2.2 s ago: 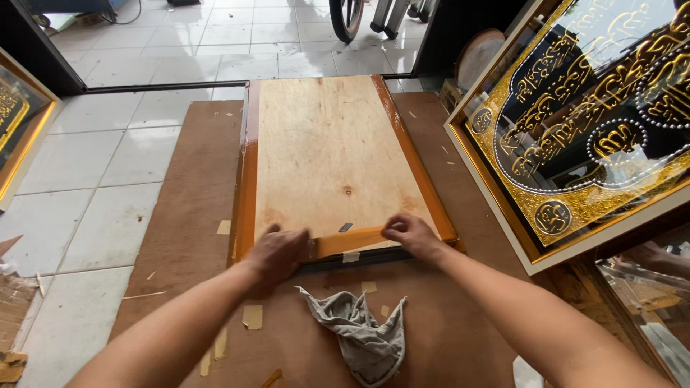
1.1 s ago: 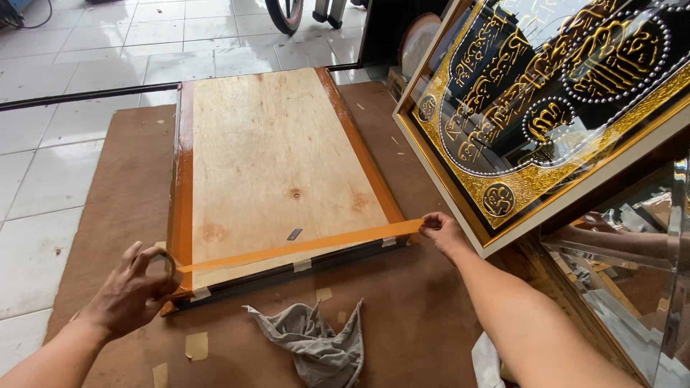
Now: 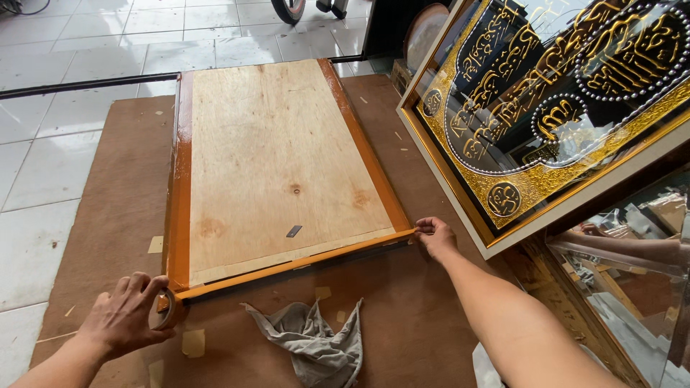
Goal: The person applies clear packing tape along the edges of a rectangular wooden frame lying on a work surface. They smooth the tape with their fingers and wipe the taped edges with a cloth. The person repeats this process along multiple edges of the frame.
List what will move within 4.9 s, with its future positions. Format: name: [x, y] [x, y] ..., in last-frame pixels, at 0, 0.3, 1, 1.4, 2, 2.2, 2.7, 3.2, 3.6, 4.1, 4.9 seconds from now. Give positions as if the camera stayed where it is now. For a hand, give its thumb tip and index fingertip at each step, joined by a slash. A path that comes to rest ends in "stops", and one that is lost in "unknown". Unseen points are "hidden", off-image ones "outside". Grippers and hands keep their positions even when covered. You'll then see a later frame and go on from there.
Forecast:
roll of brown packing tape: [165, 308] [165, 308] [165, 310] [165, 309] [166, 308] [166, 307] [169, 307] [169, 307] [169, 306] [164, 291] [137, 293]
left hand: [175, 337]/[169, 287] [177, 334]/[168, 286] [171, 338]/[169, 287] [175, 335]/[170, 286] [175, 335]/[170, 284] [175, 334]/[171, 284] [174, 337]/[173, 282] [176, 336]/[174, 284] [176, 330]/[177, 283] [161, 314]/[169, 303] [143, 324]/[139, 318]
right hand: [414, 235]/[417, 225] [420, 241]/[412, 224] [423, 240]/[428, 244] [416, 234]/[419, 235] [417, 232]/[416, 234] [418, 239]/[419, 237] [418, 235]/[420, 234] [417, 230]/[416, 230] [425, 230]/[411, 226] [294, 232]/[282, 231] [224, 270]/[233, 269]

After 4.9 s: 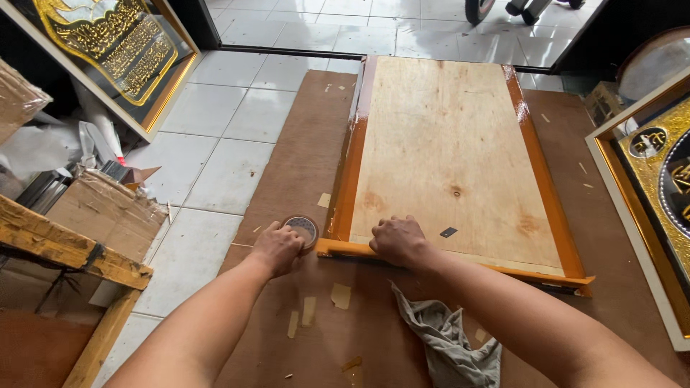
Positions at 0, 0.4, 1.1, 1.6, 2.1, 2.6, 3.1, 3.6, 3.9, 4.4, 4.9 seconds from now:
left hand: [297, 258]/[296, 252] [302, 256]/[300, 248] [306, 254]/[304, 247] [304, 255]/[305, 249] [305, 253]/[305, 247] [299, 258]/[299, 254] [302, 250]/[303, 244] [304, 245]/[306, 241] [304, 244]/[307, 241] [302, 242]/[309, 235] [389, 232]/[386, 222]
right hand: [375, 240]/[380, 242] [360, 240]/[361, 236] [338, 246]/[352, 234] [345, 245]/[350, 233] [348, 253]/[353, 232] [343, 270]/[352, 238] [340, 261]/[352, 233] [342, 248]/[347, 229] [330, 247]/[344, 230] [386, 253]/[377, 236] [460, 244]/[456, 240]

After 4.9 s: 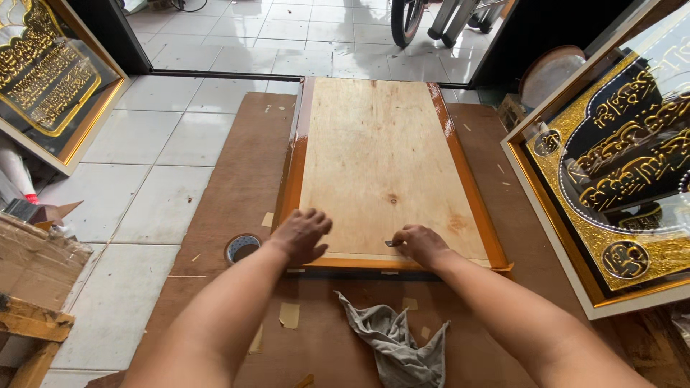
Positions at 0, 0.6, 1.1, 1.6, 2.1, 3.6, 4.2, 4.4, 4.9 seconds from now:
roll of brown packing tape: [244, 250] [244, 250] [248, 251] [252, 253] [254, 252] [214, 266] stops
small dark cutter blade: [391, 244] hidden hidden [295, 255] [266, 276] [302, 262] [300, 250] stops
left hand: [328, 245]/[325, 235] [352, 254]/[360, 238] [269, 289]/[269, 255] [248, 291]/[259, 230] [248, 273]/[260, 241] [259, 287]/[264, 262] [271, 265]/[274, 262] [272, 263]/[273, 261] [270, 256]/[270, 256]
right hand: [398, 249]/[394, 245] [390, 249]/[395, 244] [306, 255]/[297, 244] [289, 257]/[289, 268] [271, 280]/[272, 290] [302, 268]/[304, 279] [300, 250]/[313, 259] stops

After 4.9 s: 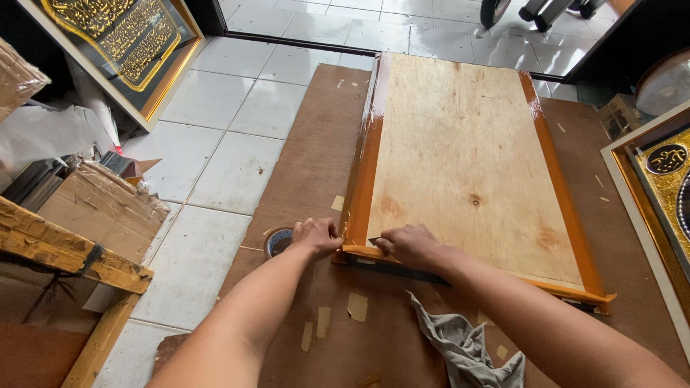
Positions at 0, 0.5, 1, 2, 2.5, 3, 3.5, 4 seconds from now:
small dark cutter blade: [373, 239] [356, 250] [354, 247] [357, 249] [357, 249] [382, 241] hidden hidden
left hand: [337, 241]/[336, 240] [334, 252]/[345, 252] [336, 249]/[345, 247] [344, 251]/[347, 246] [348, 253]/[351, 251] [349, 255]/[349, 254] [489, 238]/[477, 232] [550, 291]/[547, 289]
right hand: [377, 238]/[385, 253] [358, 254]/[361, 258] [358, 252]/[361, 256] [360, 253]/[364, 258] [359, 253]/[365, 258] [384, 244]/[384, 251] [476, 236]/[460, 232] [611, 282]/[606, 284]

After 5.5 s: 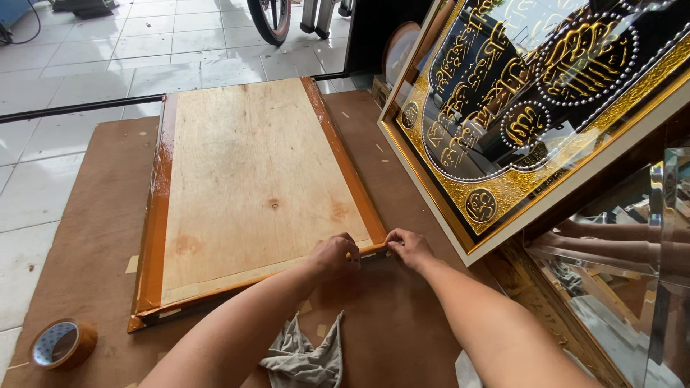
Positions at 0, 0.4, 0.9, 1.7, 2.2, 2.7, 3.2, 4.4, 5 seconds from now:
grey cloth rag: [305, 358] [305, 358] [305, 358] [235, 369] [271, 351] [285, 314] [189, 356] [371, 281] [251, 323]
left hand: [358, 265]/[359, 263] [324, 261]/[323, 260] [168, 318]/[165, 314] [142, 340]/[152, 339] [142, 322]/[151, 317] [145, 316]/[149, 315] [127, 321]/[130, 319] [246, 282]/[241, 282] [139, 296]/[136, 296]
right hand: [388, 247]/[383, 244] [385, 246]/[390, 236] [279, 383]/[260, 356] [191, 360]/[203, 345] [253, 313]/[259, 314] [278, 278]/[282, 274] [173, 315]/[172, 310] [379, 244]/[380, 240] [252, 285]/[254, 274]

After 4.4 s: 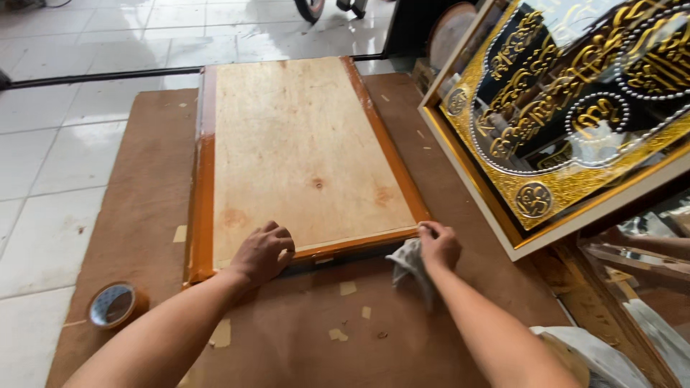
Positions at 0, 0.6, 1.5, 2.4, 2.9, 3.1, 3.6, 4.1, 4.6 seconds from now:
roll of brown packing tape: [116, 306] [116, 306] [116, 306] [116, 306] [116, 306] [116, 306] [116, 306] [116, 306] [187, 277]
grey cloth rag: [410, 265] [289, 298] [326, 296] [372, 280] [342, 275] [397, 258] [319, 319] [306, 376] [306, 376]
left hand: [294, 255]/[289, 256] [191, 261]/[189, 261] [209, 277]/[207, 276] [254, 262]/[252, 263] [309, 281]/[314, 272] [304, 283]/[309, 277] [293, 323]/[297, 313] [199, 311]/[199, 282] [185, 288]/[191, 275]
right hand: [423, 229]/[423, 225] [299, 260]/[301, 249] [330, 258]/[329, 251] [368, 244]/[369, 241] [344, 256]/[328, 233] [419, 244]/[409, 217] [325, 293]/[330, 291] [254, 316]/[253, 307] [282, 276]/[285, 272]

